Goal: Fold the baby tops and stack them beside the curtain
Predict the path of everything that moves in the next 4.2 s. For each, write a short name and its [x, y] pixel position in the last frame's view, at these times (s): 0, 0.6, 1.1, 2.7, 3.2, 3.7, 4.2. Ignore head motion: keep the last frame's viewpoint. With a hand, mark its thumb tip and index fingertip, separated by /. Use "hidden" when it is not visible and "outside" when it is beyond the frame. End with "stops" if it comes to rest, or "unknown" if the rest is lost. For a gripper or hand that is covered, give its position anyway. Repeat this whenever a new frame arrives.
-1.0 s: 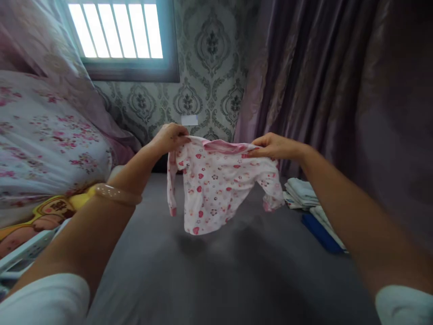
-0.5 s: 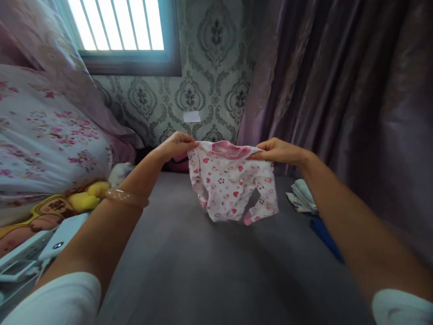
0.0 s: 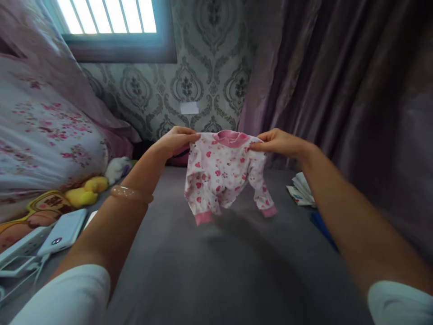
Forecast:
pink patterned baby top: [225, 170] [226, 174] [226, 177] [219, 241] [218, 240] [215, 223] [215, 223]
right hand: [248, 147]/[252, 151] [248, 145]/[251, 149] [251, 140]/[255, 144] [251, 179]/[267, 185] [242, 193]/[248, 196] [238, 187]/[244, 190] [232, 185]/[230, 184]

